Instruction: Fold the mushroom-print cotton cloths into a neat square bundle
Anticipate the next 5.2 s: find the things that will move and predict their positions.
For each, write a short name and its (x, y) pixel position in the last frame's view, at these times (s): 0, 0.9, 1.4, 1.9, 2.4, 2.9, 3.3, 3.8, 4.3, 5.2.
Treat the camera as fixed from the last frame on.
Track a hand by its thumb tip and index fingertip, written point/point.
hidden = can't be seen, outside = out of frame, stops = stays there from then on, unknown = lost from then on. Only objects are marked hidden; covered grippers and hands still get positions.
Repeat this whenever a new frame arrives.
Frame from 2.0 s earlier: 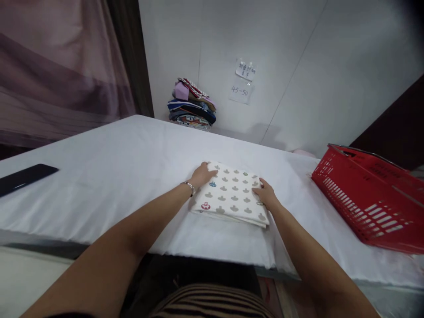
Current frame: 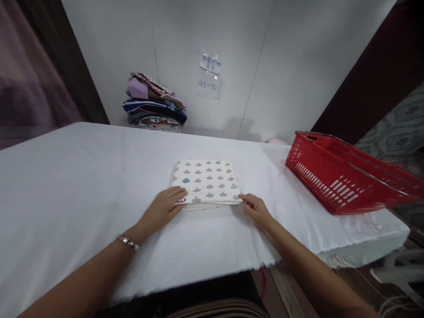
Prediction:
left hand: (184, 204)/(188, 194) (185, 205)/(188, 194) (184, 204)/(189, 194) (184, 204)/(188, 194) (184, 205)/(189, 194) (184, 206)/(189, 194) (184, 206)/(189, 194) (180, 203)/(188, 195) (183, 206)/(188, 196) (221, 208)/(223, 192)
right hand: (243, 203)/(237, 197) (238, 199)/(242, 202) (234, 199)/(242, 205) (238, 194)/(239, 209) (238, 196)/(240, 204) (236, 194)/(243, 199) (235, 196)/(241, 204) (237, 192)/(242, 197) (237, 198)/(241, 202) (211, 202)/(209, 187)

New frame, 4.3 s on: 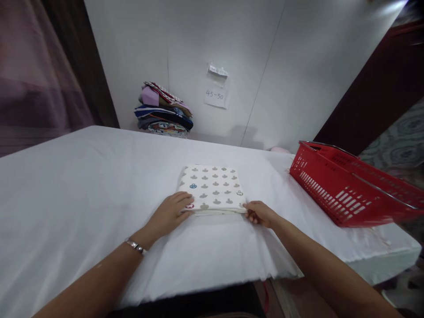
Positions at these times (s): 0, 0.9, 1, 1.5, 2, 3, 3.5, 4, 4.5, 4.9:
folded white mushroom-print cloth: (213, 189) (211, 187) (211, 187) (211, 187) (211, 187) (211, 187) (211, 187) (212, 189) (206, 183) (205, 182)
left hand: (191, 210)/(195, 201) (227, 214)/(229, 198) (230, 216)/(231, 197) (229, 218)/(231, 197) (216, 197)/(213, 188) (206, 176)/(199, 168) (205, 178)/(198, 169) (194, 170)/(187, 170) (192, 169)/(184, 162) (201, 188)/(196, 178)
right hand: (243, 205)/(247, 209) (218, 207)/(215, 193) (216, 205)/(216, 192) (221, 196)/(220, 186) (223, 197)/(225, 187) (215, 183)/(220, 175) (220, 176)/(225, 169) (232, 180)/(235, 172) unknown

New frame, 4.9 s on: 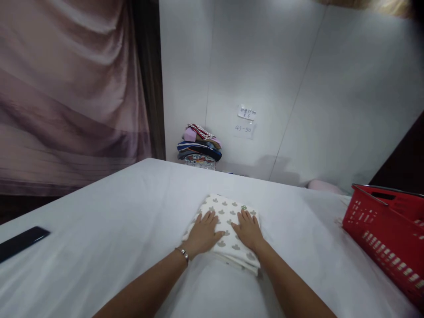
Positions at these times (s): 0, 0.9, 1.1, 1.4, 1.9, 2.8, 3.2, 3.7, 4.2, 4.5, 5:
left hand: (222, 233)/(218, 218) (223, 232)/(220, 217) (223, 232)/(219, 217) (223, 232)/(220, 218) (247, 268)/(249, 247) (249, 263)/(256, 255) (251, 260)/(257, 250) (253, 256)/(257, 250) (249, 263)/(258, 256) (252, 268)/(260, 259) (213, 232)/(213, 223)
right hand: (234, 224)/(238, 213) (223, 224)/(225, 214) (226, 249)/(226, 232) (234, 267)/(230, 244) (265, 259)/(263, 255) (260, 266)/(262, 263) (263, 261)/(262, 262) (256, 260)/(256, 267) (257, 268)/(259, 270) (258, 263)/(255, 267) (252, 266)/(253, 273)

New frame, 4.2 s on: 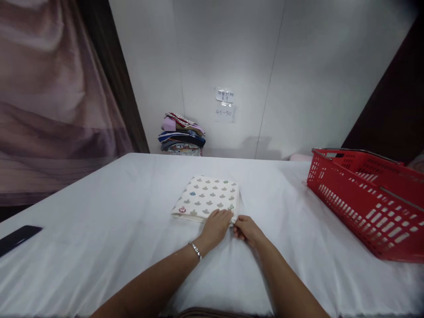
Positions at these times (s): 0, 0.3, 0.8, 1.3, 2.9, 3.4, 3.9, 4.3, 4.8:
folded white mushroom-print cloth: (209, 199) (208, 198) (209, 202) (208, 201) (206, 202) (194, 203) (200, 203) (203, 210) (198, 208)
left hand: (226, 221)/(234, 215) (228, 224)/(235, 217) (196, 205)/(196, 199) (202, 189)/(199, 182) (191, 194)/(184, 189) (176, 191)/(168, 186) (179, 194)/(172, 183) (186, 197)/(177, 193) unknown
right hand: (233, 223)/(234, 225) (232, 219)/(231, 223) (228, 222)/(230, 228) (212, 202)/(213, 196) (224, 217)/(231, 205) (223, 200)/(220, 195) (221, 199)/(223, 198) (231, 213)/(235, 215) (224, 207)/(226, 195)

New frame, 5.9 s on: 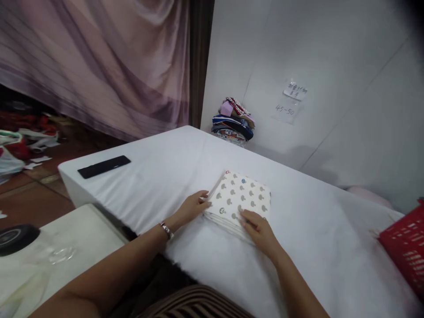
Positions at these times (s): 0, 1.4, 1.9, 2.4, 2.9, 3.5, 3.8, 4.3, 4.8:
left hand: (211, 203)/(209, 193) (225, 220)/(228, 222) (228, 219)/(228, 222) (229, 222)/(229, 220) (227, 225)/(228, 223) (223, 221)/(233, 219) (220, 221)/(229, 223) (225, 226)/(230, 223) (223, 223)/(226, 224)
right hand: (244, 222)/(240, 213) (251, 231)/(241, 227) (246, 232)/(240, 227) (251, 232)/(242, 227) (247, 236)/(240, 231) (252, 236)/(239, 226) (251, 238)/(238, 226) (245, 241)/(238, 226) (247, 239)/(239, 230)

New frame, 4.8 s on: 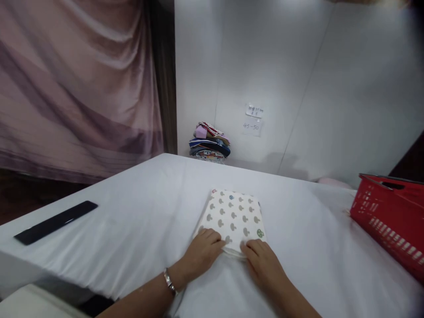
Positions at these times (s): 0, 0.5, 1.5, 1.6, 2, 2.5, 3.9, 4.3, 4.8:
left hand: (221, 246)/(225, 246) (201, 242)/(208, 240) (196, 243)/(203, 237) (202, 242)/(208, 237) (212, 243)/(216, 239) (221, 241)/(226, 242) (221, 242)/(223, 249) (221, 243)/(225, 248) (229, 245)/(235, 244)
right hand: (249, 256)/(239, 248) (246, 255)/(238, 248) (239, 253)/(230, 250) (239, 253)/(230, 250) (239, 253)/(234, 250) (236, 248)/(230, 245) (242, 247)/(238, 253) (242, 251)/(237, 256) (254, 256)/(248, 249)

